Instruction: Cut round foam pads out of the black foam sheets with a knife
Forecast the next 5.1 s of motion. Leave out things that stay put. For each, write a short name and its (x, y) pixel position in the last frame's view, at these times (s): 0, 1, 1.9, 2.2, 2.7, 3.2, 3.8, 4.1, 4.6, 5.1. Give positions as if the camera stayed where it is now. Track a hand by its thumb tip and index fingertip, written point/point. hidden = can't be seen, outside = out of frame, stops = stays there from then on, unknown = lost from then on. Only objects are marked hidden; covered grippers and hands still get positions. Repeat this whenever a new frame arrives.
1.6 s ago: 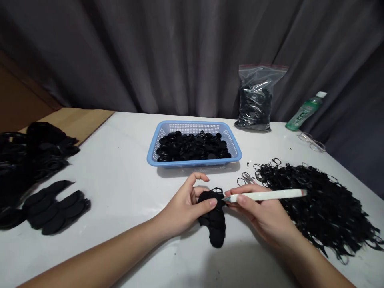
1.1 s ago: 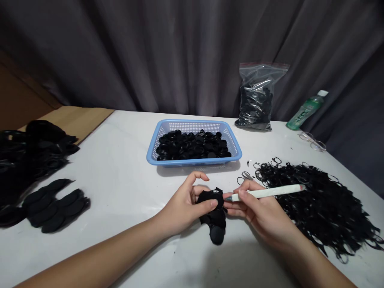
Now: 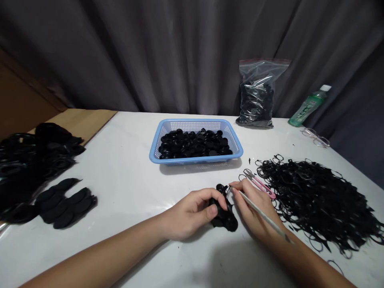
white-handled craft knife: (259, 212) (281, 206) (274, 215) (260, 198) (269, 218) (270, 231) (260, 240) (260, 242) stops
pink thread snips: (260, 184) (260, 184) (256, 181) (254, 180) (253, 188) (250, 206) (240, 215) stops
perforated black foam sheet: (224, 211) (220, 199) (222, 187) stops
round black foam pad: hidden (201, 181) (202, 179) (204, 183) (210, 189) (216, 198) (221, 208) stops
left hand: (222, 210)/(226, 212) (195, 183)/(205, 173) (205, 178)/(205, 177) (207, 185)/(207, 181) (217, 195)/(212, 191) (222, 207)/(223, 192) (226, 217)/(229, 203) (227, 219)/(232, 207) stops
right hand: (235, 190)/(233, 194) (241, 187)/(239, 193) (247, 184)/(240, 181) (256, 184)/(262, 188) (245, 188)/(258, 195) (240, 215)/(234, 206) (235, 217)/(239, 222) (233, 218)/(240, 226) stops

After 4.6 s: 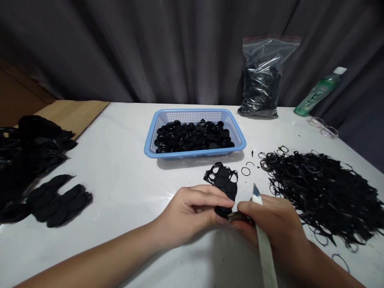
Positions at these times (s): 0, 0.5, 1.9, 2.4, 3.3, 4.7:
white-handled craft knife: (265, 244) (263, 244) (275, 242) (268, 240) (284, 238) (263, 188)
pink thread snips: (242, 217) (241, 216) (251, 210) (247, 211) (256, 202) (261, 168)
round black foam pad: (223, 211) (222, 210) (224, 206) (224, 207) (231, 216) (179, 146)
left hand: (230, 218)/(237, 206) (228, 217)/(236, 206) (225, 214)/(234, 199) (227, 214)/(239, 202) (240, 227)/(246, 211) (181, 139)/(173, 145)
right hand: (233, 217)/(242, 225) (234, 215)/(244, 224) (230, 214)/(231, 209) (237, 217)/(230, 220) (242, 197)/(242, 204) (262, 171)/(260, 162)

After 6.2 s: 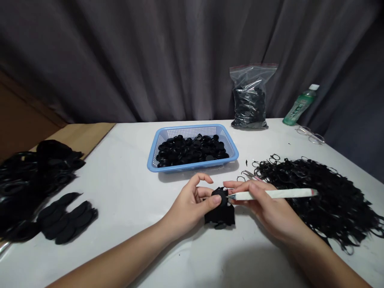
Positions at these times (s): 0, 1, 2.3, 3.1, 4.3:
white-handled craft knife: (272, 194) (273, 229) (279, 200) (293, 191) (283, 190)
pink thread snips: (250, 177) (250, 177) (250, 177) (250, 177) (264, 172)
perforated black foam sheet: (221, 211) (222, 210) (232, 208) (241, 191) (241, 191)
round black foam pad: (220, 198) (220, 206) (205, 176) (206, 188) (211, 196)
left hand: (222, 194)/(210, 185) (222, 204)/(219, 191) (180, 160)/(206, 170) (204, 190)/(208, 180) (218, 198)/(213, 190)
right hand: (245, 182)/(233, 195) (233, 200)/(226, 201) (240, 183)/(231, 194) (264, 168)/(263, 171) (265, 175)/(273, 178)

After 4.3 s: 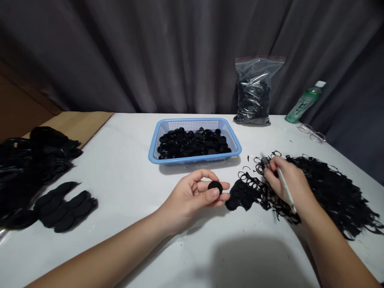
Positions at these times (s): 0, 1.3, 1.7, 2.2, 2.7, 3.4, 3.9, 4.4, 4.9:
white-handled craft knife: (284, 186) (269, 232) (269, 234) (269, 234) (286, 227) (286, 228) (286, 228) (277, 233) (273, 232)
pink thread snips: (268, 167) (244, 203) (244, 204) (243, 204) (258, 184) (252, 183) (251, 183) (242, 196) (238, 198)
round black foam pad: (215, 189) (226, 204) (227, 204) (227, 206) (221, 193) (218, 189) (221, 194) (226, 198) (226, 200)
left hand: (222, 190)/(216, 183) (233, 212)/(232, 200) (233, 212)/(233, 201) (234, 215)/(235, 203) (229, 198)/(225, 189) (226, 193)/(208, 184) (228, 195)/(223, 188) (231, 204)/(231, 194) (230, 207)/(228, 183)
right hand: (266, 170)/(275, 173) (245, 218)/(242, 211) (244, 217)/(241, 210) (243, 214)/(243, 214) (262, 195)/(252, 195) (256, 191)/(248, 188) (255, 191)/(248, 190) (245, 206)/(238, 201) (240, 210)/(237, 203)

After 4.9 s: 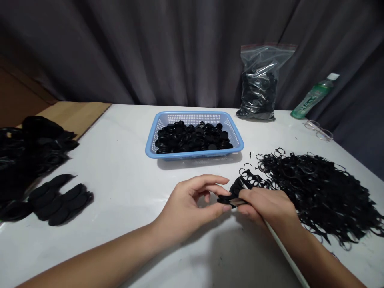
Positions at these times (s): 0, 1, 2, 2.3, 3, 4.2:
white-handled craft knife: (275, 236) (284, 234) (282, 236) (278, 236) (282, 236) (272, 182)
pink thread snips: (239, 202) (244, 197) (241, 190) (241, 195) (242, 193) (261, 164)
round black foam pad: (225, 199) (225, 200) (223, 188) (225, 193) (227, 194) hidden
left hand: (229, 207)/(227, 182) (229, 206)/(228, 177) (228, 192)/(222, 180) (228, 196)/(225, 185) (230, 197)/(226, 187) (221, 197)/(220, 209)
right hand: (239, 211)/(236, 203) (247, 198)/(240, 196) (244, 191)/(237, 193) (244, 197)/(236, 197) (248, 192)/(239, 195) (260, 163)/(258, 160)

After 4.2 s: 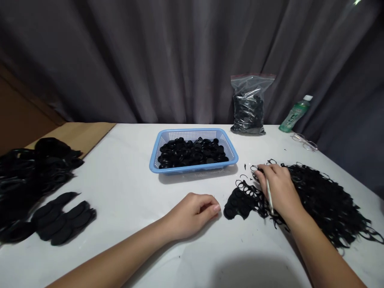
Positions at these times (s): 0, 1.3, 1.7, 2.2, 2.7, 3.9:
white-handled craft knife: (269, 192) hidden (277, 205) (281, 213) (266, 221) (283, 205)
pink thread snips: (257, 175) (262, 183) stops
perforated black foam sheet: (244, 201) (221, 227) (218, 235) (217, 237) (217, 240) (219, 228)
left hand: (222, 206)/(221, 219) (220, 193)/(227, 208) (221, 196)/(231, 202) (220, 198)/(224, 203) (218, 200)/(229, 206) (233, 187)/(230, 162)

